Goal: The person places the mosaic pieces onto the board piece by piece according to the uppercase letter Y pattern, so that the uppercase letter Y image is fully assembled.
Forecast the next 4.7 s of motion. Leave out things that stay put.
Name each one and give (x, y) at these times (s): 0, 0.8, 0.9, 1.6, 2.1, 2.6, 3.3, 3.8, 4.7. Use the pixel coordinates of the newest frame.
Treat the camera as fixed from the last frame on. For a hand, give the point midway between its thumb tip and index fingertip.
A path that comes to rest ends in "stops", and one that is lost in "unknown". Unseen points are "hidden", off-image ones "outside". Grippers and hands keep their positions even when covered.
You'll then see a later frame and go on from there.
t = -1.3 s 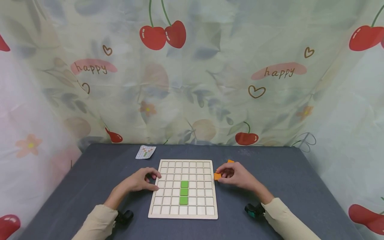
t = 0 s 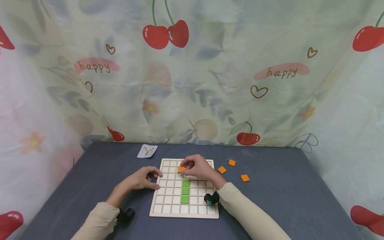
orange square mosaic tile: (181, 169) (173, 168) stops
right hand: (182, 168) (173, 167) (173, 167) (172, 167) (175, 164) (189, 162) (208, 162) (223, 164) (242, 172)

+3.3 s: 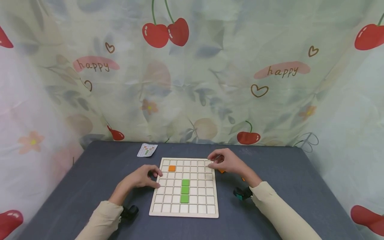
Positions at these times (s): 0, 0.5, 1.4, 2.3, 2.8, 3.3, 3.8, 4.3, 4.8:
orange square mosaic tile: (244, 179) (244, 179) (244, 179) (245, 177) (244, 177) (244, 176) (234, 175) (221, 175) (209, 175)
right hand: (208, 162) (223, 164) (242, 172) (243, 176) (243, 176) (242, 175) (232, 174) (220, 173) (209, 174)

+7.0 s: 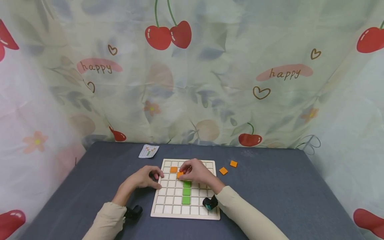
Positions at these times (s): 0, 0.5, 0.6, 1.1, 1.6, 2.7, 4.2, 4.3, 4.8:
right hand: (180, 174) (180, 174) (180, 174) (180, 174) (181, 174) (214, 171) (222, 169) stops

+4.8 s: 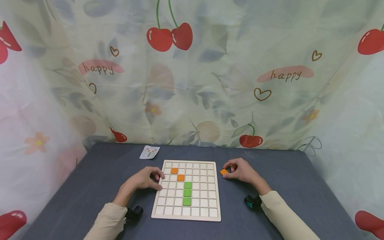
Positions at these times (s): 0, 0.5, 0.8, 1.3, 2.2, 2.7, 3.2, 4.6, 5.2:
orange square mosaic tile: (224, 172) (225, 172) (225, 172) (227, 172) (218, 171) (210, 173) (205, 174) (196, 178) (196, 178)
right hand: (223, 171) (223, 171) (224, 171) (225, 172) (216, 170) (211, 171) (205, 173) (196, 176) (195, 176)

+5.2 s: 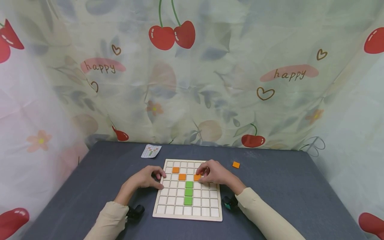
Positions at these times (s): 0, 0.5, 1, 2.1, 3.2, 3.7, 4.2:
right hand: (197, 176) (198, 174) (208, 170) (237, 165) stops

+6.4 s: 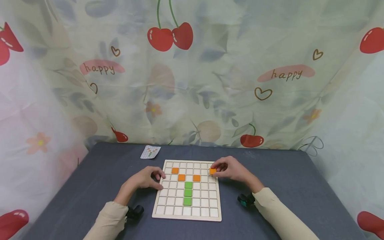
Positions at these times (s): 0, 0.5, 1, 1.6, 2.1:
orange square mosaic tile: (213, 171) (208, 171) (205, 171) stops
right hand: (211, 170) (207, 169) (203, 170) stops

